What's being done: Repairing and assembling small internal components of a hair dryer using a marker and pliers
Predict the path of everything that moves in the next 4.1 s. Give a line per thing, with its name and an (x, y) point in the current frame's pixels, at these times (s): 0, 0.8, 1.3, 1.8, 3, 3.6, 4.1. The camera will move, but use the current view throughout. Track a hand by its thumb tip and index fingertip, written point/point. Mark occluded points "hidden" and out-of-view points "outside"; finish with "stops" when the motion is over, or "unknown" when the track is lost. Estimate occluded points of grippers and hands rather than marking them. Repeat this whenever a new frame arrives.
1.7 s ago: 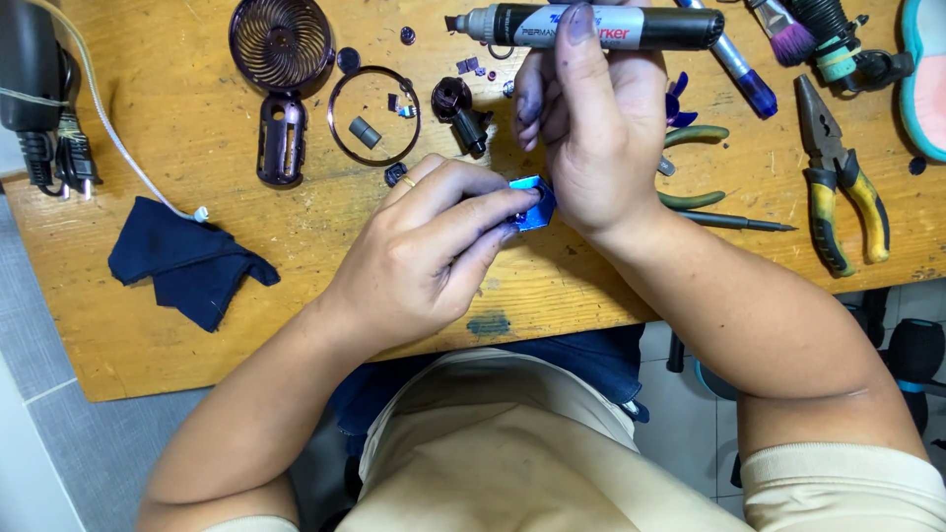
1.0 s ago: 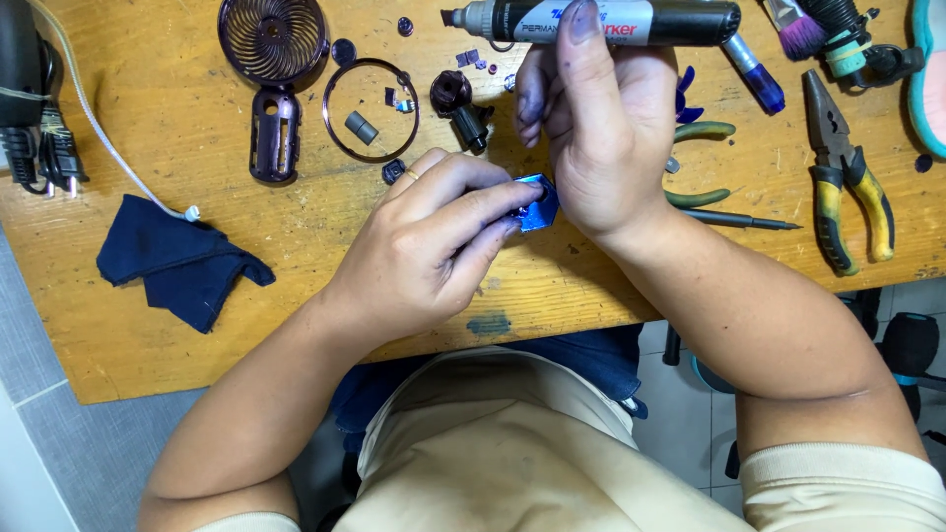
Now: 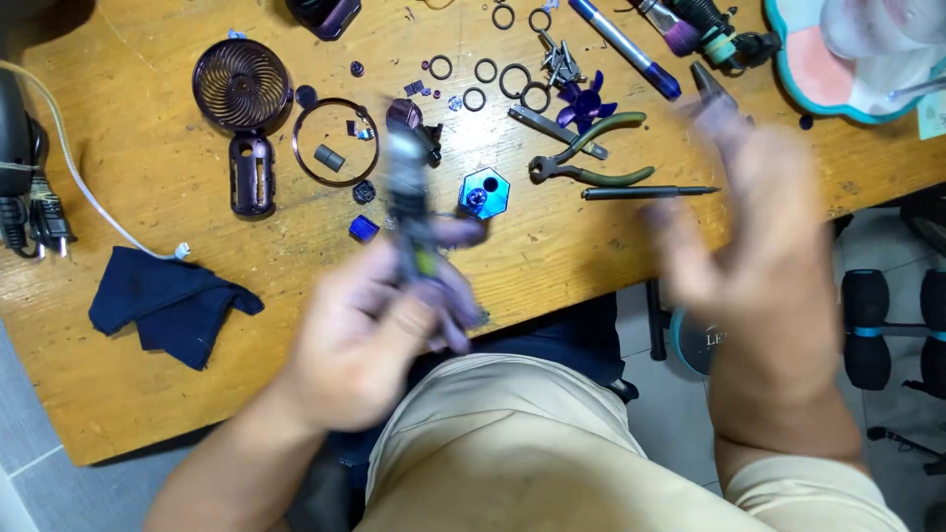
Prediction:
black and silver permanent marker: (415, 229) (249, 130) (234, 132) (239, 134) (322, 189) (380, 141) (281, 141)
yellow-handled needle-nose pliers: (721, 115) (584, 204) (540, 201) (530, 210) (611, 154) (615, 153) (602, 138)
small purple rotor with metal shaft: (476, 197) (476, 197) (476, 197) (476, 197) (476, 197) (455, 180) (369, 165)
left hand: (433, 290)/(468, 237) (281, 164)/(306, 129) (264, 161)/(288, 120) (266, 160)/(289, 121) (367, 224)/(355, 220) (443, 178)/(447, 167) (344, 154)/(350, 148)
right hand: (661, 199)/(698, 107) (572, 248)/(598, 171) (541, 246)/(555, 171) (545, 250)/(549, 176) (606, 190)/(630, 123) (612, 190)/(635, 130) (599, 169)/(617, 114)

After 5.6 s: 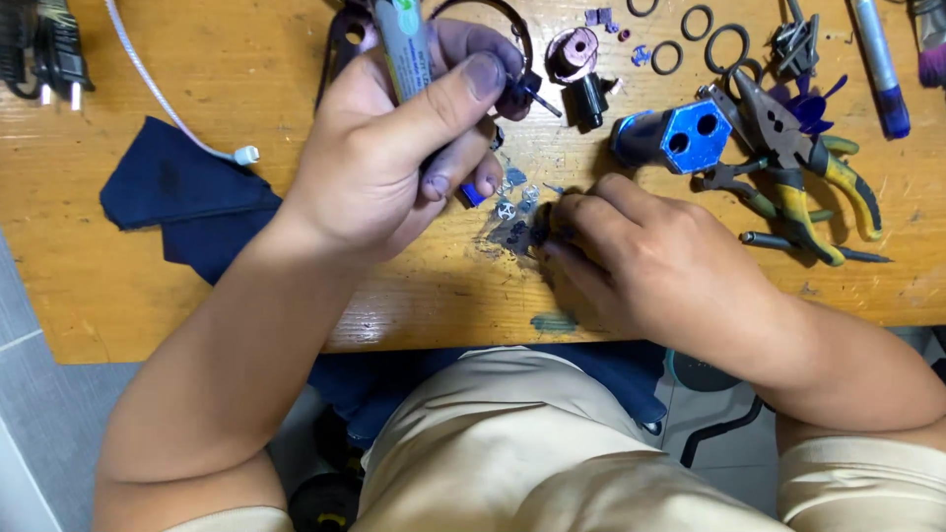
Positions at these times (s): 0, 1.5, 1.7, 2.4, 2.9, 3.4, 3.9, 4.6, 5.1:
black and silver permanent marker: (411, 62) (394, 58) (403, 71) (449, 149) (464, 156) (470, 169) (474, 181) (479, 180) (464, 104)
small purple rotor with metal shaft: (519, 93) (508, 126) (509, 127) (578, 181) (590, 191) (594, 185) (584, 185) (584, 183) (565, 160)
tiny spoked metal wheel: hidden hidden hidden (646, 189) (642, 195) (645, 186) (636, 185) (631, 181) (595, 164)
left hand: (486, 72)/(498, 64) (483, 97)/(494, 83) (489, 102)/(500, 90) (548, 178)/(555, 168) (558, 184)/(567, 180) (565, 185)/(568, 182) (555, 186)/(559, 185) (558, 184)/(559, 183) (537, 162)/(539, 158)
right hand: (550, 248)/(574, 219) (541, 260)/(558, 245) (543, 265)/(563, 258) (657, 190)/(676, 185) (636, 209)/(663, 197) (634, 203)/(661, 190) (628, 203)/(645, 195) (620, 199)/(645, 192) (945, 90)/outside

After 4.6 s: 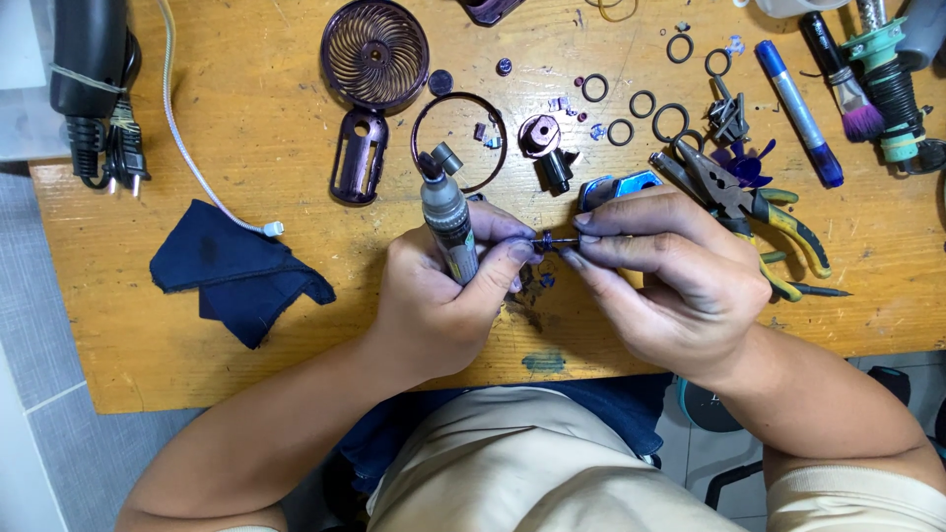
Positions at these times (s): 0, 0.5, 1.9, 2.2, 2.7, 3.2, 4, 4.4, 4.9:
black and silver permanent marker: (457, 242) (441, 185) (761, 285) (719, 304) (728, 303) (732, 298) (732, 308) (724, 313) (717, 316)
small purple rotor with metal shaft: (542, 242) (524, 225) (514, 209) (521, 220) (523, 220) (520, 221) (519, 225) (520, 221) (520, 216)
tiny spoked metal wheel: (576, 241) (550, 227) (535, 214) (543, 228) (547, 231) (543, 233) (540, 236) (544, 233) (545, 227)
left hand: (522, 244)/(524, 243) (502, 227)/(504, 223) (497, 208)/(503, 199) (505, 217)/(510, 208) (505, 215)/(508, 212) stops
right hand: (570, 255)/(588, 249) (793, 169)/(838, 122) (674, 288)/(682, 225) (637, 303)/(652, 237) (642, 302)/(655, 236) (646, 300)/(658, 232) (642, 289)/(661, 240) (638, 303)/(652, 243) (629, 306)/(648, 243)

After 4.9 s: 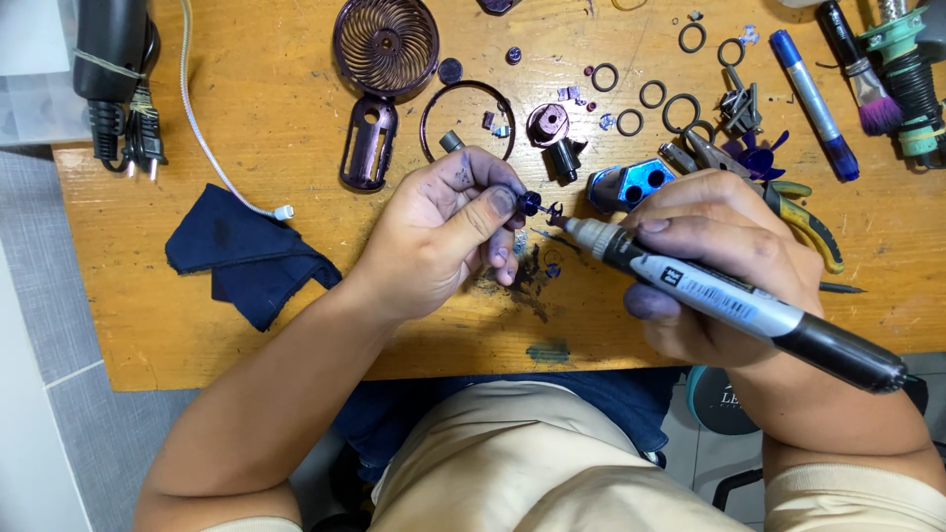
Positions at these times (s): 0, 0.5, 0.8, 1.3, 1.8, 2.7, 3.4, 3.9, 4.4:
black and silver permanent marker: (724, 300) (722, 300) (727, 293) (752, 295) (677, 184) (737, 141) (721, 158) (689, 153) (691, 158)
blue hexagonal metal block with two holes: (631, 185) (631, 185) (631, 185) (631, 185) (625, 199) (585, 227) stops
small purple rotor with metal shaft: (529, 202) (529, 203) (528, 198) (526, 196) (477, 171) (557, 205) hidden hidden hidden
tiny spoked metal wheel: (554, 213) (556, 213) (554, 206) (553, 202) (504, 180) (577, 211) hidden hidden hidden
left hand: (512, 195)/(516, 191) (511, 196)/(515, 193) (509, 195)/(515, 186) (509, 198)/(516, 191) (454, 168)/(460, 163) (529, 201)/(536, 195) (600, 240)/(570, 258) (556, 140)/(547, 156) (551, 101)/(542, 126)
right hand: (636, 290)/(656, 227) (636, 291)/(651, 228) (637, 281)/(655, 227) (660, 279)/(673, 229) (629, 236)/(646, 159) (682, 146)/(712, 89) (667, 160)/(685, 107) (678, 171)/(646, 111) (679, 174)/(645, 116)

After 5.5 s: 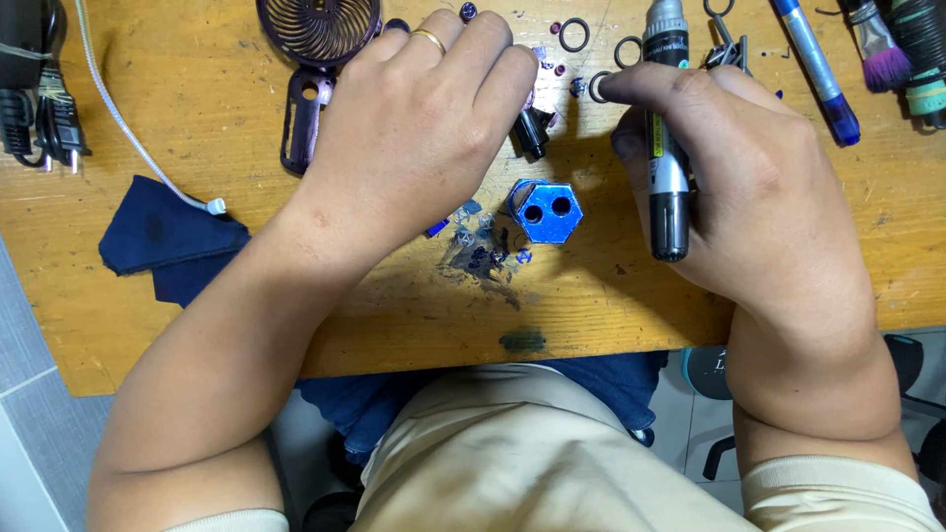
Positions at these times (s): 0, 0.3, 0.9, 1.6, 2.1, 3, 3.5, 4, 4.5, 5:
black and silver permanent marker: (667, 136) (694, 128) (605, 154) (345, 45) (341, 43) (376, 65) (556, 207) stops
blue hexagonal metal block with two holes: (547, 211) (547, 211) (545, 150) (543, 44) (557, 35) (577, 22) (629, 17) (691, 12) (596, 30) (561, 35)
left hand: (494, 68)/(493, 86) (481, 85)/(509, 59) (553, 280)/(506, 270) (354, 86)/(367, 83) (354, 87)/(350, 105) (388, 117)/(372, 110) (558, 260)/(524, 193) (528, 99)/(514, 46) (530, 98)/(517, 73) (529, 93)/(516, 79)
right hand: (649, 141)/(609, 88) (689, 147)/(640, 71) (587, 224)/(540, 114) (555, 57)/outside unknown

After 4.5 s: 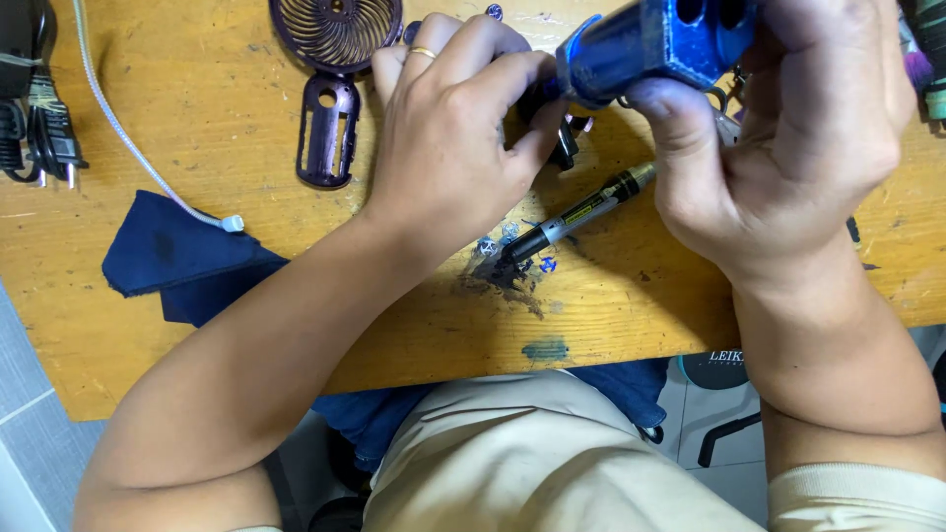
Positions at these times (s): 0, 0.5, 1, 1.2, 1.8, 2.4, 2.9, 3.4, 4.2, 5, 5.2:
blue hexagonal metal block with two holes: (653, 47) (612, 52) (607, 61) (603, 56) (622, 59) (648, 50) (660, 47) (601, 64) (607, 61) (600, 62) (600, 64)
left hand: (564, 109)/(553, 84) (563, 105)/(550, 91) (558, 111)/(548, 96) (557, 108)/(551, 93) (564, 110)/(547, 95) (550, 127)/(556, 63) (538, 113)/(552, 78) (550, 116)/(545, 98) (563, 113)/(555, 106) (561, 112)/(546, 116) (567, 112)/(525, 130)
right hand: (664, 101)/outside (605, 90)/(654, 8) (598, 102)/(656, 10) (596, 82)/(645, 7) (624, 99)/(681, 6) (661, 88)/(718, 6) (666, 75)/(754, 38) (595, 93)/(638, 24) (604, 79)/(649, 20) (585, 89)/(635, 23) (579, 85)/(627, 29)

